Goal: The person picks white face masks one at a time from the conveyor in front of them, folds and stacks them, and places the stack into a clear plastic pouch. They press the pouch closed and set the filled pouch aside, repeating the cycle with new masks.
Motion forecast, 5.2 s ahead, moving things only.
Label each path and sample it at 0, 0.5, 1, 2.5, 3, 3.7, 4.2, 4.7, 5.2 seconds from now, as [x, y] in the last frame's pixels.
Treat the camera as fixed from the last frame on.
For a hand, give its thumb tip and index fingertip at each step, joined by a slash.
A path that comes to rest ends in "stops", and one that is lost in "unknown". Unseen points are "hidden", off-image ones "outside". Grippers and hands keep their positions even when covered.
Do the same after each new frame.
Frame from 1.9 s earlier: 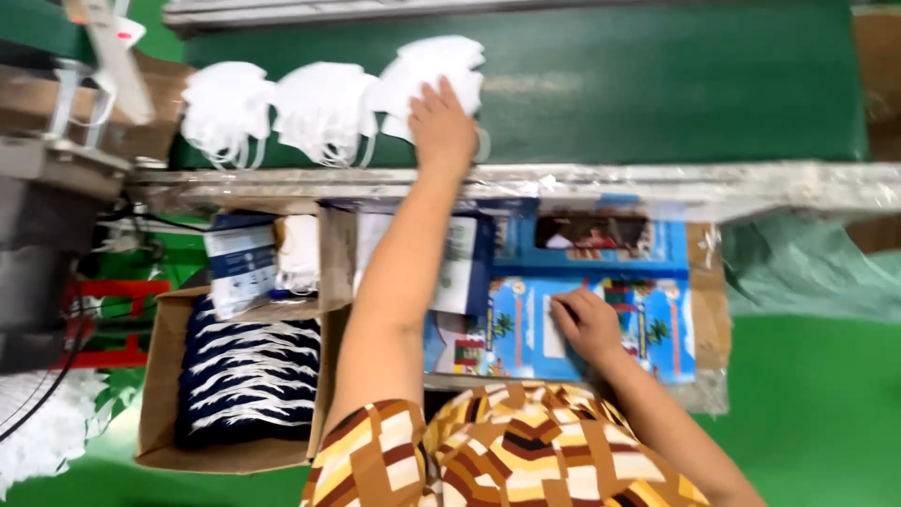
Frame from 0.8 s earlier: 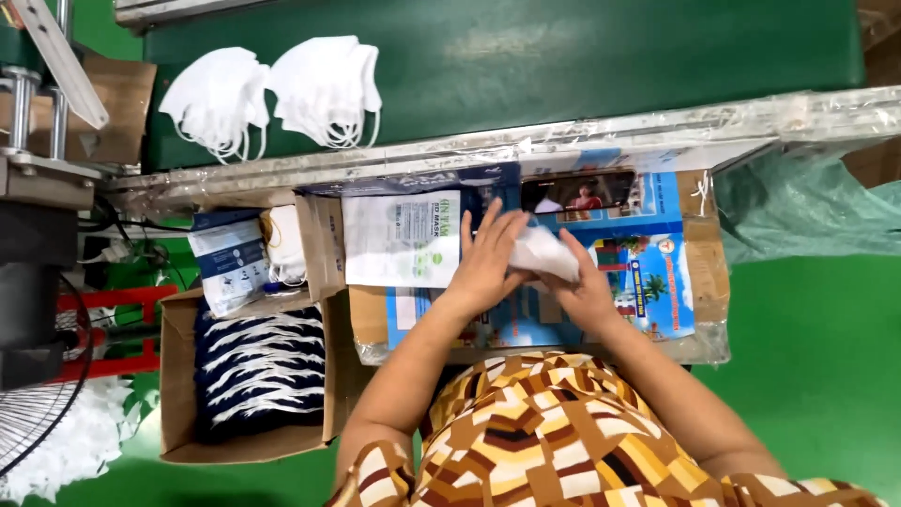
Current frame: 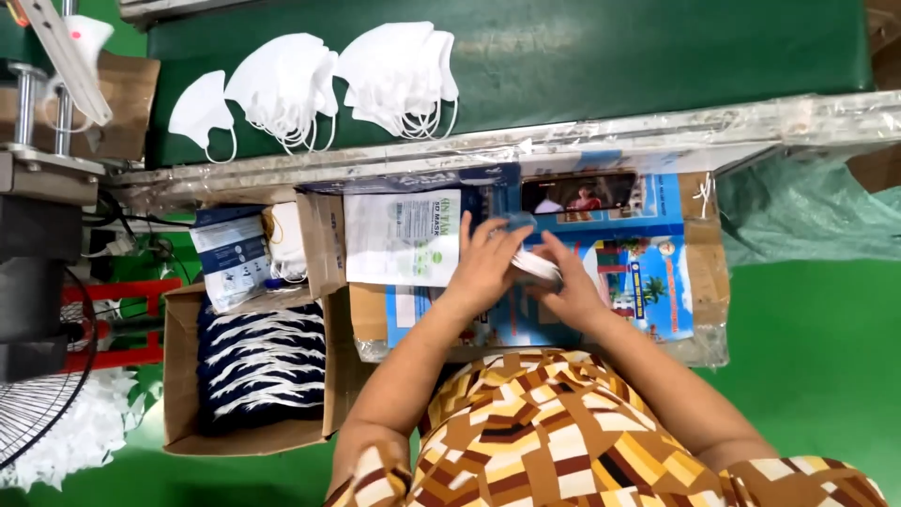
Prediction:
stack of white face masks: [535, 265] [532, 265] [604, 272] [524, 291] hidden hidden hidden hidden hidden
stack of white face masks: [398, 75] [398, 75] [398, 75] [398, 75] [398, 75] [392, 71] [516, 178] [540, 265] [571, 282]
white and navy plastic pouch: [411, 238] [411, 238] [415, 219] [502, 296] [518, 289] [620, 109] [746, 9] stops
left hand: [521, 272]/[528, 226] [516, 280]/[531, 242] [470, 235]/[464, 212] [508, 280]/[500, 274] [509, 275]/[508, 268] [452, 130]/[416, 85] [482, 197]/[490, 180] [513, 283]/[532, 231] [482, 244]/[473, 213]
right hand: [535, 284]/[555, 230] [528, 279]/[525, 259] [614, 269]/[606, 253] [537, 313]/[521, 300] [534, 282]/[525, 268] [615, 217]/[604, 208] [588, 231]/[602, 173] [525, 295]/[548, 225] [583, 276]/[573, 272]

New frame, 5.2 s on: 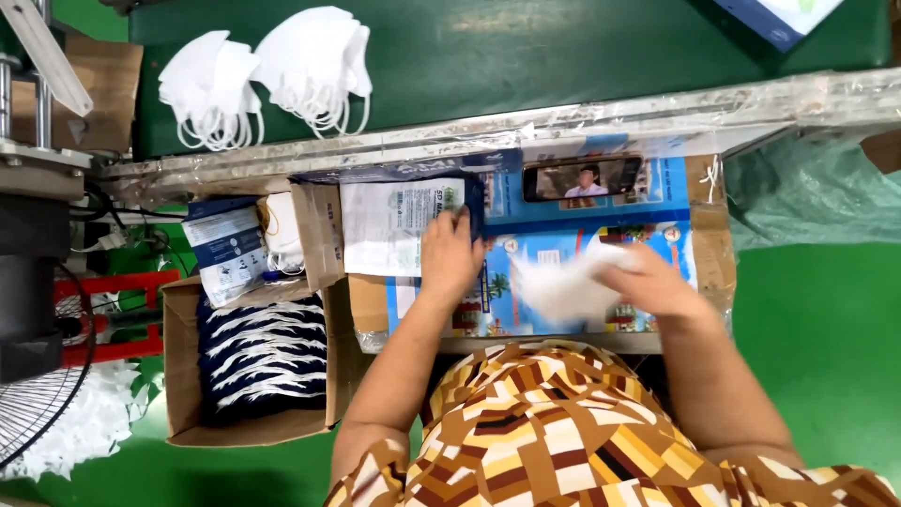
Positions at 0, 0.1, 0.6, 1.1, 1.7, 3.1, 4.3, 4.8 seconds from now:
stack of white face masks: [570, 283] [732, 385] [544, 269] [537, 258] hidden hidden hidden hidden
stack of white face masks: [313, 65] [313, 65] [313, 65] [313, 65] [313, 65] [313, 65] [541, 249] [543, 261]
white and navy plastic pouch: [410, 227] [410, 227] [410, 229] [456, 258] [500, 300] [513, 250] [690, 18] [690, 18]
left hand: [481, 239]/[470, 208] [474, 244]/[464, 211] [466, 225]/[455, 228] [507, 270]/[501, 269] [505, 288]/[502, 276] [456, 218]/[455, 207] [515, 270]/[531, 216] [501, 256]/[502, 215]
right hand: [585, 272]/[575, 268] [597, 269]/[585, 265] [564, 288]/[551, 270] [524, 269]/[522, 258] [523, 309]/[516, 284] [581, 251]/[571, 249] [528, 285]/[545, 217] [561, 276]/[548, 258]

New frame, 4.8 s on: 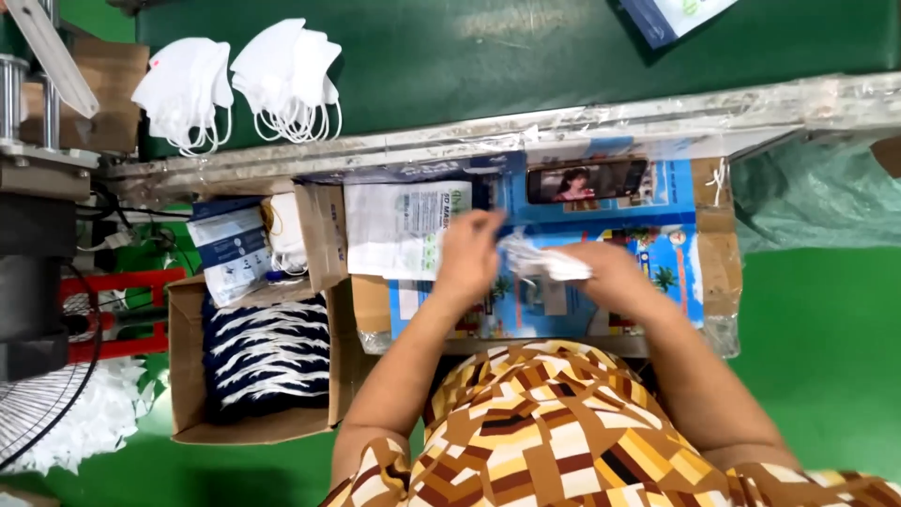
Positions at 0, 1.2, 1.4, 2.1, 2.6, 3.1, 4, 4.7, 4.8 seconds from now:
stack of white face masks: [286, 75] [286, 75] [286, 75] [286, 75] [286, 75] [497, 139] [547, 250] [556, 262] [559, 264]
white and navy plastic pouch: [415, 228] [460, 244] [505, 279] [516, 290] [609, 104] [702, 24] stops
left hand: [503, 256]/[503, 215] [508, 261]/[499, 261] [503, 249]/[490, 219] [513, 268]/[506, 265] [430, 129]/[403, 95] [475, 172]/[475, 149] [506, 259]/[514, 201] [523, 271]/[539, 225] [502, 249]/[503, 207]
right hand: [563, 277]/[550, 258] [523, 261]/[520, 250] [526, 285]/[516, 273] [529, 275]/[521, 265] [616, 206]/[607, 193] [589, 246]/[600, 187] [553, 260]/[555, 239] [547, 278]/[544, 259] [566, 278]/[559, 261]

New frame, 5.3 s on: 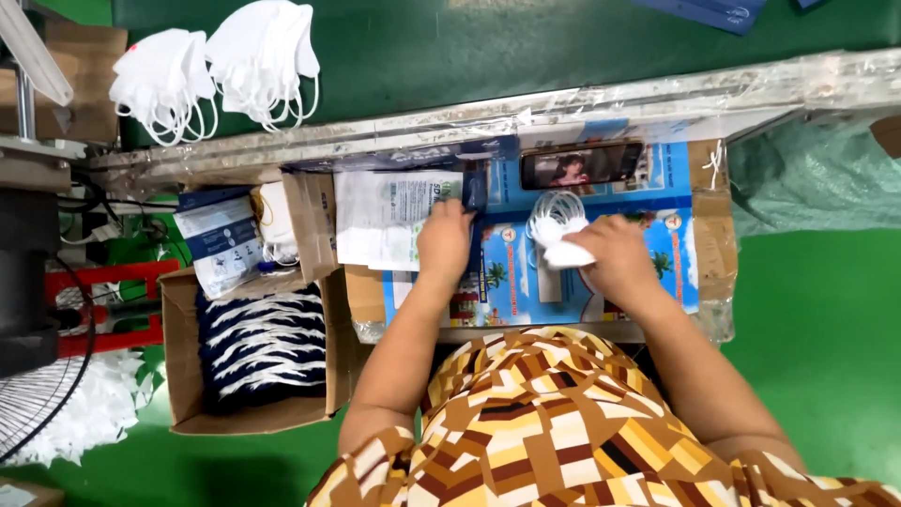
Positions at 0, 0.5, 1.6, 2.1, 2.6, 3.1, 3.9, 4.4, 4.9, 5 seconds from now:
stack of white face masks: [262, 58] [262, 58] [262, 58] [325, 58] [509, 117] [531, 239] [595, 211] [524, 254] [526, 260] [531, 258]
white and navy plastic pouch: [408, 220] [476, 224] [516, 282] [619, 94] [774, 3] stops
white and navy plastic pouch: hidden [407, 222] [407, 222] [407, 222] [407, 222] [407, 222] [404, 221] [469, 209] [499, 286] [504, 290]
left hand: [468, 221]/[460, 214] [507, 254]/[496, 257] [508, 266]/[506, 257] [417, 124]/[387, 86] [479, 148]/[483, 124] [517, 265]/[529, 198] [462, 226]/[459, 211] [499, 253]/[489, 250] [501, 248]/[494, 237] [501, 253]/[496, 248]
right hand: [569, 260]/[565, 239] [529, 243]/[535, 232] [534, 268]/[523, 246] [610, 205]/[604, 192] [600, 217]/[610, 166] [534, 267]/[543, 207] [603, 221]/[602, 220] [525, 248]/[533, 232] [526, 283]/[517, 265] [529, 284]/[520, 269]

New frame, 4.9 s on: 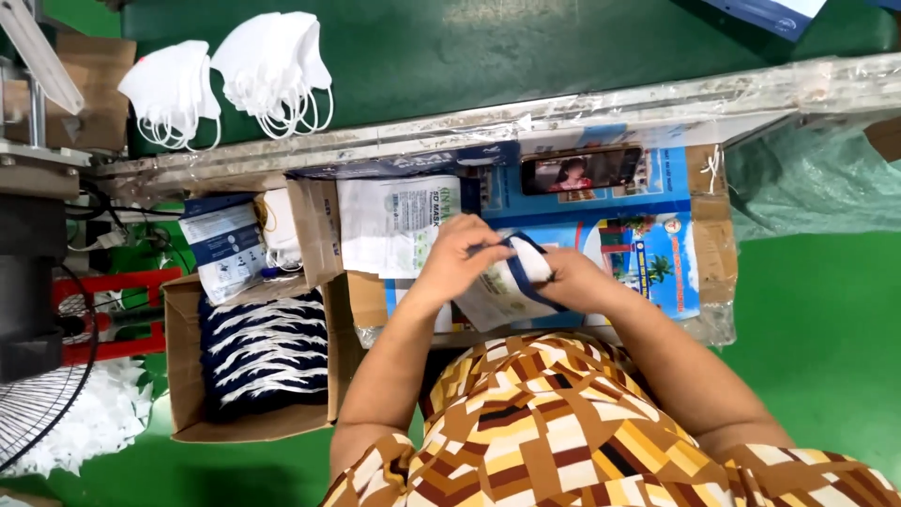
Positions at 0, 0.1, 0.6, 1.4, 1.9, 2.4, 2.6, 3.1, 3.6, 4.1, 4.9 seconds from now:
stack of white face masks: [272, 69] [272, 69] [272, 69] [262, 41] [543, 207] [540, 237] [539, 238] [584, 205] [507, 251] [529, 249] hidden
white and navy plastic pouch: [500, 286] [505, 291] [510, 277] [786, 5] stops
white and navy plastic pouch: [404, 224] [404, 224] [404, 224] [404, 224] [404, 224] [404, 224] [404, 224] [417, 225] [456, 211] [497, 277] [510, 276]
left hand: [502, 249]/[495, 238] [503, 254]/[498, 249] [510, 257]/[505, 250] [300, 78]/[249, 40] [510, 240]/[513, 199] [533, 254]/[542, 196] [501, 245]/[503, 203] [472, 235]/[463, 209] [486, 247]/[477, 245] [495, 240]/[488, 229] [504, 255]/[504, 249]
right hand: [529, 284]/[519, 266] [532, 285]/[522, 270] [533, 264]/[524, 236] [594, 223]/[585, 200] [558, 228]/[565, 194] [528, 256]/[539, 202] [568, 255]/[554, 232] [597, 224]/[593, 208] [515, 248]/[518, 234] [527, 274]/[516, 254] [538, 264]/[528, 254]

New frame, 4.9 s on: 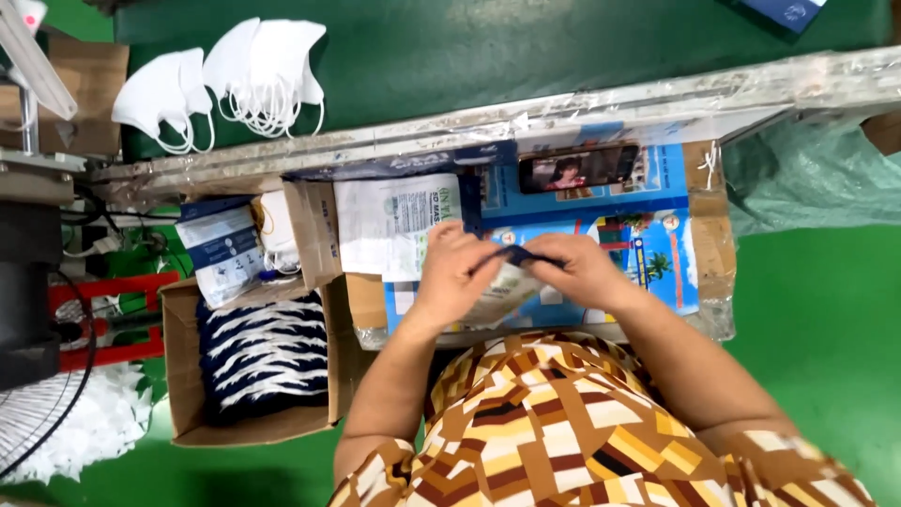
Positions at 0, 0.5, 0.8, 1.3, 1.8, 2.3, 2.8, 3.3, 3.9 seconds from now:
stack of white face masks: [263, 72] [263, 72] [263, 72] [263, 72] [291, 44] [538, 232] [543, 241] [543, 260] [541, 256]
white and navy plastic pouch: [503, 284] [490, 277] [491, 272] [521, 195] [704, 3] stops
left hand: [499, 258]/[499, 252] [485, 257]/[486, 254] [485, 250]/[486, 249] [422, 180]/[412, 154] [306, 93]/[298, 72] [512, 259]/[488, 184] [513, 251]/[521, 236] [519, 262]/[523, 247] [514, 264]/[524, 213]
right hand: [534, 266]/[523, 255] [538, 265]/[530, 247] [534, 260]/[528, 246] [590, 217]/[581, 220] [589, 233]/[579, 215] [552, 251]/[553, 226] [542, 261]/[554, 209] [554, 241]/[538, 240] [532, 264]/[534, 234]

